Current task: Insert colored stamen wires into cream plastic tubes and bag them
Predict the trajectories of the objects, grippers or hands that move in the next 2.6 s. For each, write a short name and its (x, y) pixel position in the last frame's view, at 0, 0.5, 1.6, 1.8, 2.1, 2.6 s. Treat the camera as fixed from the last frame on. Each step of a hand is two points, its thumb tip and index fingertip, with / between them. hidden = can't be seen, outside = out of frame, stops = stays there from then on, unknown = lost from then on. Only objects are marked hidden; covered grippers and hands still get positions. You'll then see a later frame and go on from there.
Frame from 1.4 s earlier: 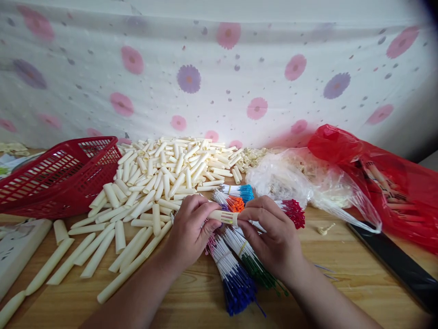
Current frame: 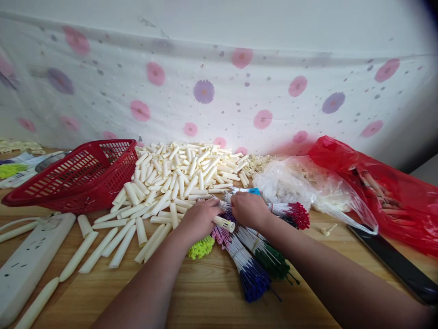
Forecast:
cream plastic tube: (223, 223) (232, 213) (232, 222) (230, 221) (231, 225) (242, 218)
purple-tipped stamen wire: hidden (242, 222) hidden hidden (264, 234) (266, 227)
left hand: (213, 218)/(228, 212) (234, 215)/(236, 217) (243, 214)/(243, 218) (241, 211)/(241, 218) (240, 213)/(239, 221) (246, 225)/(244, 204)
right hand: (235, 205)/(235, 207) (256, 216)/(252, 223) unknown

